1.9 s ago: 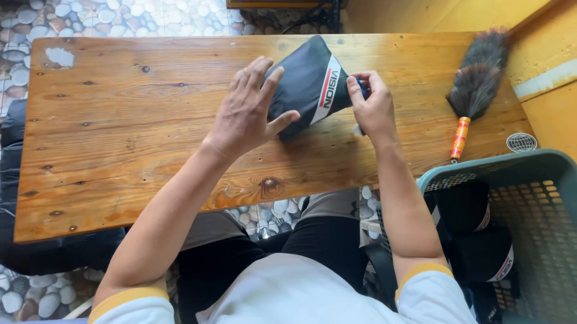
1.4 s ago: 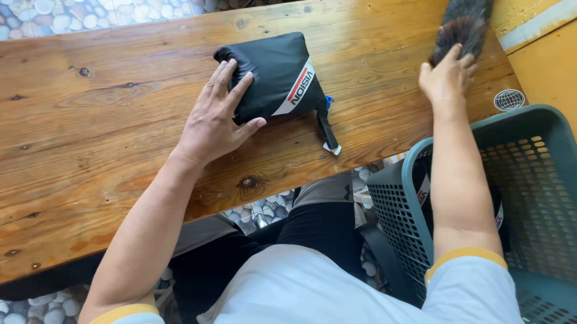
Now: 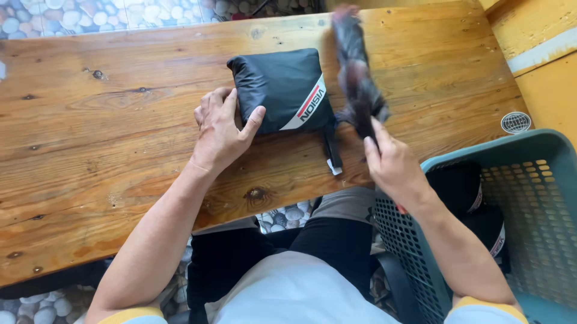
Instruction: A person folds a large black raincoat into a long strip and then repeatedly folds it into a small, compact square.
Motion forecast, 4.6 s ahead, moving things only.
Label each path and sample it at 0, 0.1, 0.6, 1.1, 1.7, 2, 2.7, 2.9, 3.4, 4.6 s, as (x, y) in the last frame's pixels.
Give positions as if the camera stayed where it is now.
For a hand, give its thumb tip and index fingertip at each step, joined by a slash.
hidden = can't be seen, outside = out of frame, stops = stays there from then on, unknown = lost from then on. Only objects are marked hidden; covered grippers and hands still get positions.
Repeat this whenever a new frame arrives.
black VISION zip pouch: (279, 92) (287, 88) (281, 88) (279, 103) (285, 104) (292, 98) (260, 97) (265, 86) (256, 87) (255, 91)
feather duster with orange handle: (362, 97) (302, 109) (339, 64) (358, 85) (360, 119) (378, 111) (350, 115) (277, 154) (341, 139) (416, 41)
left hand: (265, 113)/(239, 92) (265, 114)/(239, 93) (261, 120)/(239, 73) (250, 133)/(257, 96) (248, 139)/(266, 107) (258, 135)/(262, 95) (233, 79)/(233, 80) (225, 75)/(230, 77) (205, 73)/(224, 66) (198, 73)/(222, 66)
right hand: (371, 142)/(368, 117) (352, 160)/(339, 135) (318, 92)/(330, 90) (373, 133)/(370, 125) (384, 173)/(375, 145) (391, 172)/(389, 146) (357, 178)/(356, 153) (332, 203)/(320, 177) (355, 187)/(345, 188) (430, 91)/(433, 66)

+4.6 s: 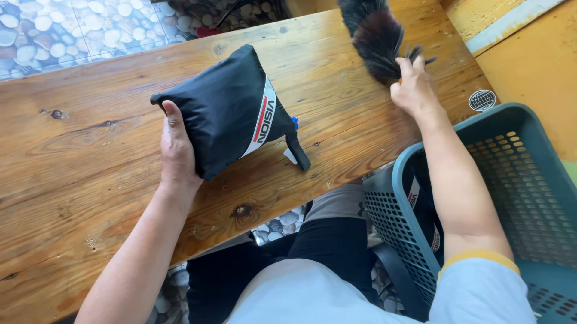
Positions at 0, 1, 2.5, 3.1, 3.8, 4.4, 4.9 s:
black VISION zip pouch: (227, 112) (376, 142) (499, 254) (490, 247) hidden hidden hidden
feather duster with orange handle: (379, 38) (460, 103) (460, 103) (460, 103) (460, 103) (460, 103) hidden
left hand: (164, 105)/(190, 91) (337, 136)/(331, 123) (472, 252)/(461, 241) (477, 229)/(472, 217) (181, 168)/(149, 158) (162, 172)/(124, 153) (162, 171)/(127, 153)
right hand: (400, 84)/(398, 59) (427, 159)/(395, 131) (508, 254)/(530, 246) (496, 237)/(520, 241) (350, 134)/(352, 107) (303, 125)/(305, 97) (250, 128)/(261, 120)

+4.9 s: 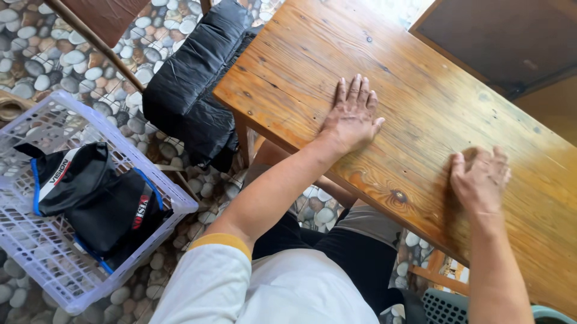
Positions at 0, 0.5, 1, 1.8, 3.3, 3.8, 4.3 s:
black raincoat: (209, 103) (209, 103) (209, 103) (228, 84) hidden outside outside
left hand: (385, 119)/(375, 90) (289, 89)/(275, 66) (189, 93)/(194, 96) (228, 127)/(225, 117) unknown
right hand: (456, 155)/(464, 158) (322, 84)/(334, 69) (292, 73)/(297, 58) (284, 71)/(288, 53) (256, 72)/(282, 31) outside outside

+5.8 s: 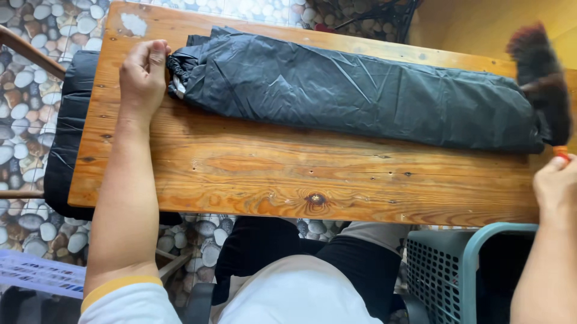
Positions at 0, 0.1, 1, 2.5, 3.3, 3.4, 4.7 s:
feather duster with orange handle: (548, 99) (563, 117) (447, 129) (344, 146) (557, 153) (557, 152) outside
black raincoat: (356, 92) (356, 92) (342, 96) (342, 96) (346, 89) (344, 87) (379, 119)
left hand: (160, 44)/(168, 48) (170, 46)/(172, 50) (204, 87)/(189, 56) (204, 87)/(189, 53) (351, 76)/(355, 58) (354, 75)/(358, 57) (392, 186)/(396, 184)
right hand: (562, 157)/(565, 156) (573, 156)/(558, 172) (436, 192)/(449, 173) (365, 223)/(366, 191) (478, 194)/(489, 184) (479, 193)/(490, 184) (522, 224)/(528, 215)

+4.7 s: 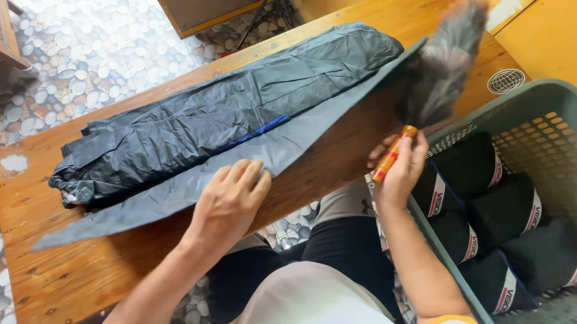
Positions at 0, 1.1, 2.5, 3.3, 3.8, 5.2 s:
feather duster with orange handle: (439, 81) (218, 219) (286, 151) (359, 121) (345, 127) (196, 216)
black raincoat: (242, 126) (239, 143) (239, 143) (239, 143) (244, 142) (213, 152)
left hand: (262, 180)/(266, 176) (157, 232)/(128, 215) (115, 245)/(96, 226) (133, 186)/(114, 161) (142, 143)/(129, 116) (193, 250)/(171, 231)
right hand: (410, 141)/(414, 130) (291, 264)/(278, 232) (284, 235)/(291, 205) (347, 199)/(354, 182) (344, 204)/(349, 185) (261, 280)/(247, 247)

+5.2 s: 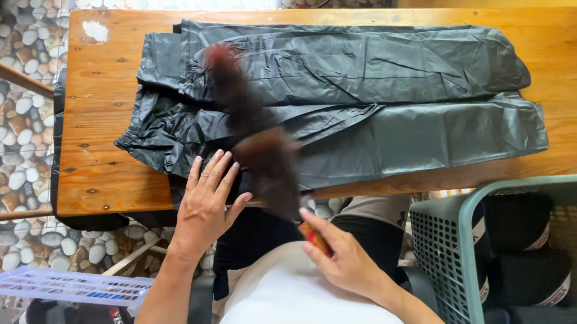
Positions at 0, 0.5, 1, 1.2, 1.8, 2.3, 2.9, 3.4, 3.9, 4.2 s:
feather duster with orange handle: (264, 160) (478, 138) (474, 143) (473, 142) (529, 148) (477, 128) (456, 128) (475, 125) (299, 142) (466, 136)
black raincoat: (334, 106) (334, 106) (324, 104) (322, 103) (330, 103) (323, 105) (318, 103) stops
left hand: (250, 192)/(237, 165) (243, 175)/(233, 146) (284, 63)/(274, 35) (290, 55)/(283, 32) (296, 69)/(296, 72) (299, 180)/(296, 168) (303, 188)/(295, 168) (305, 187)/(300, 165) (299, 190)/(300, 173) (295, 136)/(295, 116)
right hand: (306, 248)/(302, 211) (425, 201)/(432, 191) (428, 206)/(431, 193) (427, 208)/(431, 194) (461, 216)/(473, 202) (434, 212)/(445, 194) (406, 197)/(418, 183) (455, 194)/(465, 179) (350, 227)/(347, 194) (423, 205)/(428, 190)

